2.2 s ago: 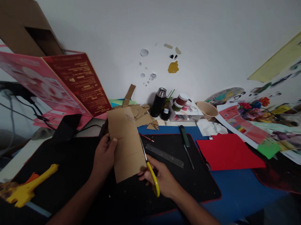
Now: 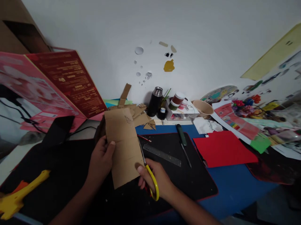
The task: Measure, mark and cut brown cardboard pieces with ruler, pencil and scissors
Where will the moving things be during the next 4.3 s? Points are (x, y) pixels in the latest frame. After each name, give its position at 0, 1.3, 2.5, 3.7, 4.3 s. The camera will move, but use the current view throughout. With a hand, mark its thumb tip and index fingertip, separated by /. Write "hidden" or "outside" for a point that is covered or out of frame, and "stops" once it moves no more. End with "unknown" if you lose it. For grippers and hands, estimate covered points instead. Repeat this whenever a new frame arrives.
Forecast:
right hand: (137, 165)/(137, 171) (141, 155)/(142, 171) (140, 162)/(139, 170) (134, 163)/(136, 170) (137, 179)/(135, 172)

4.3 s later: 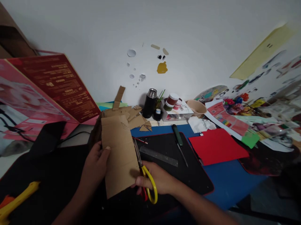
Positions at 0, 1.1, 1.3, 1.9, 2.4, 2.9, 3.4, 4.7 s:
rectangular brown cardboard piece: (120, 155) (123, 157) (121, 156) (120, 155) (120, 156) (122, 154) (128, 158) (127, 160)
scissors with yellow and red handles: (142, 170) (144, 168) (142, 166) (142, 166) (142, 166) (146, 164) (147, 161) (146, 163)
right hand: (133, 184)/(132, 176) (133, 162)/(134, 175) (132, 162)/(133, 172) (131, 164)/(136, 174) (128, 169)/(133, 174) (138, 158)/(139, 170) (137, 159)/(138, 164) (135, 163)/(136, 169)

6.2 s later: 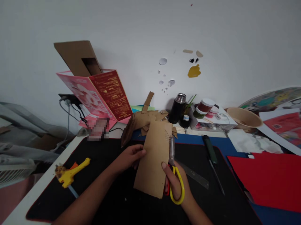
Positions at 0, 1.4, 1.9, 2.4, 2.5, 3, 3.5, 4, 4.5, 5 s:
rectangular brown cardboard piece: (155, 158) (146, 142) (148, 144) (146, 144) (147, 145) (150, 149) (150, 150) (152, 155) (155, 164) (156, 170)
scissors with yellow and red handles: (172, 171) (167, 154) (171, 149) (168, 152) (170, 150) (172, 150) (172, 151) (175, 150) (189, 142) (188, 144)
left hand: (148, 151)/(149, 154) (140, 145)/(142, 144) (142, 149)/(142, 146) (140, 148)/(141, 146) (141, 149)/(142, 146) (145, 154)/(145, 149) (145, 154)/(146, 150) (147, 156)/(149, 153) (150, 163)/(153, 159) (153, 170)/(156, 162)
right hand: (162, 162)/(162, 170) (158, 146)/(157, 153) (162, 144)/(161, 149) (158, 148)/(158, 151) (161, 145)/(160, 149) (164, 144)/(164, 151) (164, 143)/(166, 156) (167, 142)/(168, 151) (183, 135)/(178, 141) (179, 137)/(179, 141)

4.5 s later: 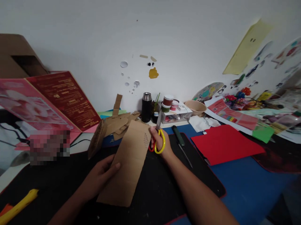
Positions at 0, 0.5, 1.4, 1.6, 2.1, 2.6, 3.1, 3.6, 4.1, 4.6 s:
rectangular brown cardboard piece: (129, 161) (130, 167) (115, 147) (114, 142) (115, 143) (115, 143) (116, 144) (115, 144) (91, 131) (124, 164)
scissors with yellow and red handles: (158, 131) (160, 133) (153, 134) (144, 139) (131, 150) (127, 151) (125, 151) (131, 147) (130, 147) (139, 145)
left hand: (123, 162)/(128, 159) (126, 167)/(131, 161) (109, 149)/(109, 146) (109, 148)/(109, 145) (110, 148)/(111, 145) (111, 149)/(113, 144) (113, 151)/(115, 145) (110, 150)/(111, 145) (93, 146)/(92, 141) (88, 167)/(103, 159)
right hand: (151, 126)/(150, 134) (148, 128)/(150, 133) (147, 129)/(148, 137) (138, 137)/(141, 141) (128, 147)/(131, 151) (125, 152)/(131, 153) (127, 148)/(131, 153) (132, 142)/(132, 148) (131, 143)/(132, 148) unknown

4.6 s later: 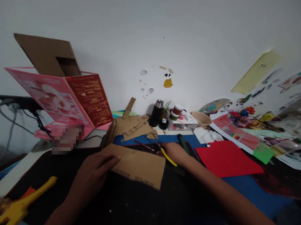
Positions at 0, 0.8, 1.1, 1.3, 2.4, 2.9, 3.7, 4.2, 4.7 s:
rectangular brown cardboard piece: (135, 165) (137, 179) (138, 180) (138, 180) (132, 182) (141, 170) (140, 171) (142, 171) (145, 163)
clear plastic ruler: (173, 169) (173, 169) (173, 169) (173, 169) (150, 156) (136, 161) (135, 163) (132, 143) (97, 175)
left hand: (105, 164)/(118, 158) (126, 193)/(131, 181) (124, 201)/(129, 187) (117, 183)/(119, 169) (113, 170)/(110, 162) (121, 155)/(122, 156) (123, 158)/(122, 157) (121, 155)/(123, 156) (112, 151)/(115, 149)

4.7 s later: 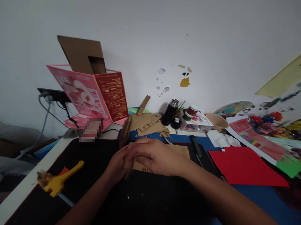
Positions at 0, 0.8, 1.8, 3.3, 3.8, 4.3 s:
rectangular brown cardboard piece: (159, 159) (150, 150) (151, 151) stops
clear plastic ruler: (130, 164) (143, 161) (145, 160) (144, 159) stops
left hand: (129, 144)/(132, 142) (133, 146)/(129, 145) (134, 146)/(131, 144) stops
right hand: (134, 158)/(128, 165) (155, 169)/(152, 161) unknown

